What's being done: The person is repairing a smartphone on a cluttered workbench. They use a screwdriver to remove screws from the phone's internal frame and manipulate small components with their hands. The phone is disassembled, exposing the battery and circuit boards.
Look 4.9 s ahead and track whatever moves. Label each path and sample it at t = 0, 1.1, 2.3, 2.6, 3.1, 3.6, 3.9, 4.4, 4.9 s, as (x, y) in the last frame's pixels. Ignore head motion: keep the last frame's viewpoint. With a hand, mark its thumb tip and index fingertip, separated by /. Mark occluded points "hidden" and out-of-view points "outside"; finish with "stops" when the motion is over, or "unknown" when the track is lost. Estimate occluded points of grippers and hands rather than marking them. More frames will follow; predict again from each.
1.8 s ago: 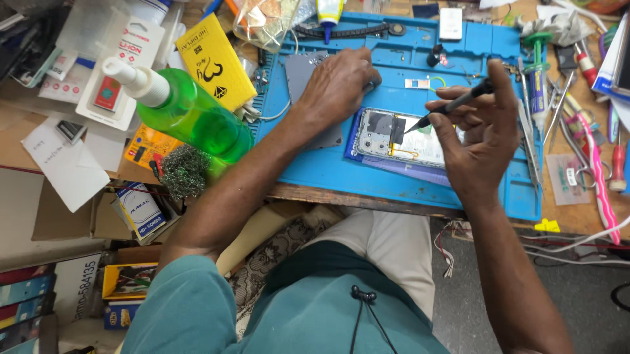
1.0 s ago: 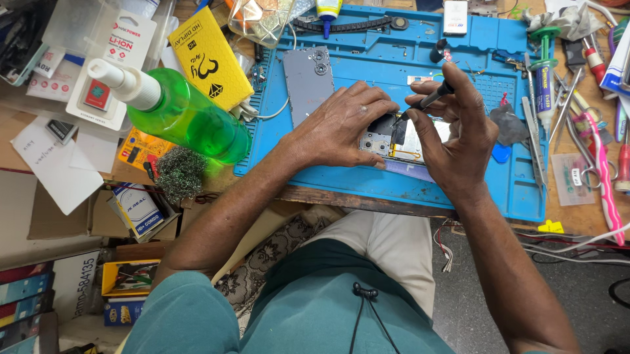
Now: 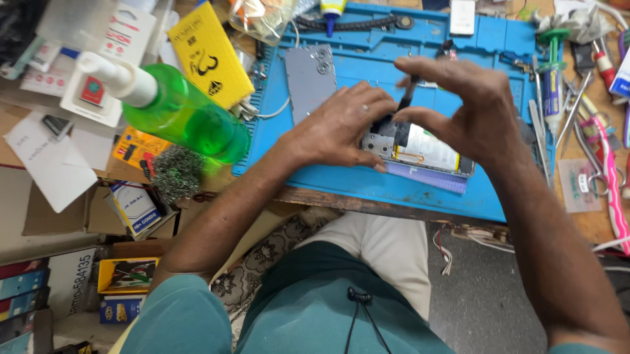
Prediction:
black and grey precision screwdriver: (407, 97) (420, 84) (427, 77) (486, 40) (480, 42) (492, 39) (489, 39) (494, 35) (464, 51)
left hand: (380, 167)/(398, 107) (411, 116)/(421, 58) (394, 122)/(393, 112) (399, 116)/(392, 107) (398, 117)/(386, 112) (396, 122)/(395, 117) (396, 122)/(386, 116) (394, 121)/(387, 113) (382, 77)/(375, 67)
right hand: (402, 121)/(407, 66) (417, 93)/(431, 51) (414, 102)/(441, 36) (456, 65)/outside (455, 60)/(524, 8) (468, 60)/outside (465, 56)/outside (469, 55)/outside (443, 68)/(507, 3)

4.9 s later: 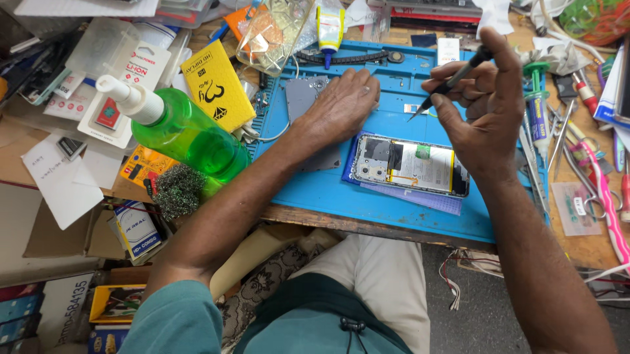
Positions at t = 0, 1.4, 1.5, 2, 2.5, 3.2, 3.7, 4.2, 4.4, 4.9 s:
black and grey precision screwdriver: (450, 83) (402, 111) (402, 107) (406, 110) (406, 107) (404, 111) (417, 106) (450, 86) stops
left hand: (377, 105)/(371, 96) (354, 186)/(375, 126) (352, 186)/(374, 127) (400, 139)/(406, 93) (402, 136)/(413, 89) (391, 144)/(391, 128) (389, 141)/(386, 129) (391, 142)/(383, 132) (383, 138)/(381, 138) (387, 142)/(380, 133)
right hand: (432, 97)/(485, 40) (388, 113)/(406, 73) (397, 122)/(403, 84) (396, 122)/(406, 83) (395, 121)/(413, 74) (393, 130)/(411, 72) (410, 117)/(438, 68) (454, 101)/(483, 71) (453, 100)/(478, 81) (448, 90)/(478, 75)

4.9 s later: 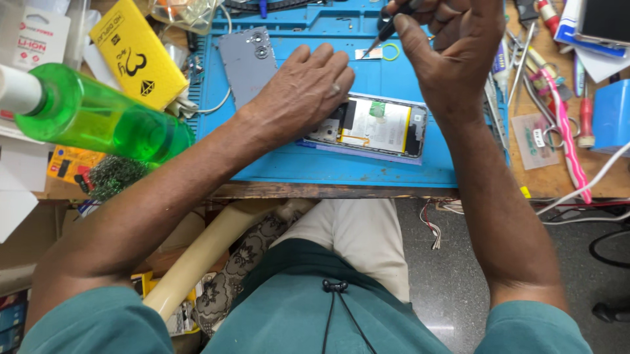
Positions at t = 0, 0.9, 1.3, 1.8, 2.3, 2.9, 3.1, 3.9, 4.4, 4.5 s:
black and grey precision screwdriver: (401, 15) outside (367, 31) (328, 47) (314, 47) (300, 43) (297, 47) (316, 40) (315, 44) (311, 42)
left hand: (342, 93)/(334, 83) (324, 57)/(329, 55) (314, 147)/(308, 49) (309, 155)/(296, 60) (309, 153)/(295, 60) (306, 155)/(294, 61) (300, 94)/(302, 32) (314, 78)/(314, 28) (321, 83)/(311, 33) (322, 88)/(313, 36)
right hand: (397, 18)/outside (393, 21)/outside (356, 48)/outside (323, 60)/(333, 2) (304, 64)/(306, 1) (294, 59)/(276, 2) (303, 75)/(285, 5) (304, 61)/outside (304, 74)/outside (312, 72)/outside

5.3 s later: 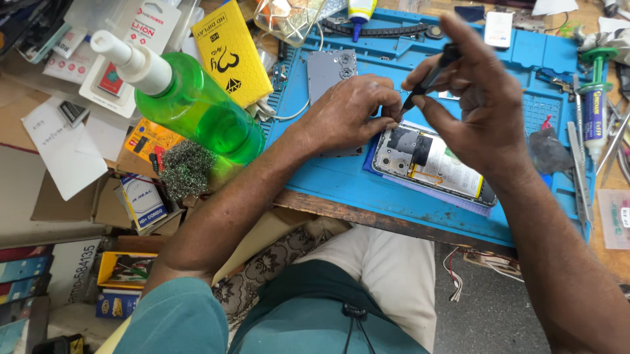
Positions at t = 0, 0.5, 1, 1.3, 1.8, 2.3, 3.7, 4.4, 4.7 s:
black and grey precision screwdriver: (427, 81) (464, 57) (476, 53) (484, 55) (485, 56) (478, 56) (421, 84) (415, 89) (431, 80)
left hand: (392, 124)/(390, 117) (392, 116)/(387, 112) (388, 115)/(381, 113) (388, 124)/(385, 119) (393, 125)/(390, 119) (390, 120)/(385, 114) (373, 135)/(376, 124) stops
right hand: (414, 98)/(451, 24) (467, 74)/(497, 45) (475, 71)/(506, 43) (475, 70)/(517, 31) (474, 64)/(513, 37) (462, 68)/(514, 18) (406, 96)/(444, 30) (405, 100)/(436, 39) (414, 91)/(456, 34)

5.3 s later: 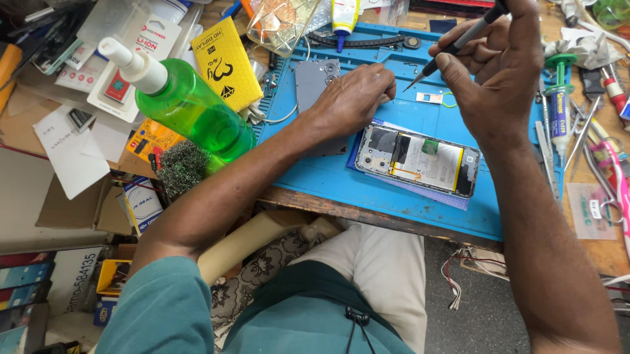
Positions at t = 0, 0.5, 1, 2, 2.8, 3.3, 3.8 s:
black and grey precision screwdriver: (457, 45) (390, 98) (384, 101) (372, 104) (359, 101) (358, 106) (353, 106)
left hand: (384, 98)/(385, 94) (363, 186)/(365, 101) (363, 186)/(362, 107) (362, 182)/(362, 107) (359, 181)/(359, 103) stops
right hand: (443, 62)/(491, 3) (380, 111)/(398, 58) (373, 115)/(387, 64) (370, 120)/(371, 70) (357, 117)/(351, 73) (357, 124)/(347, 82) (354, 123)/(341, 82)

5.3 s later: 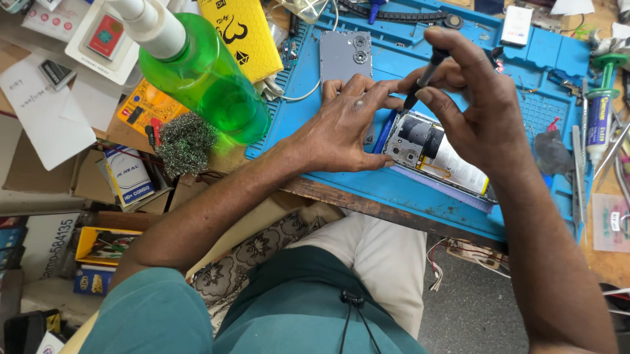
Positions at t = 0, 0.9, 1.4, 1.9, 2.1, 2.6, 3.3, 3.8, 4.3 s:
black and grey precision screwdriver: (422, 79) (454, 62) (504, 42) (426, 99) (425, 100) (422, 110) (421, 105) (428, 103) (428, 99)
left hand: (385, 166)/(403, 82) (403, 118)/(401, 106) (416, 87)/(419, 81) (384, 174)/(406, 94) (385, 174)/(406, 94) (385, 175)/(406, 95) (421, 141)/(433, 80) (418, 136)/(434, 74) (422, 144)/(437, 82)
right hand: (419, 100)/(435, 40) (435, 83)/(500, 15) (496, 59)/(574, 7) (409, 112)/(438, 68) (409, 112)/(439, 70) (405, 126)/(434, 84) (415, 118)/(427, 70) (414, 111)/(431, 67) (417, 114)/(436, 58)

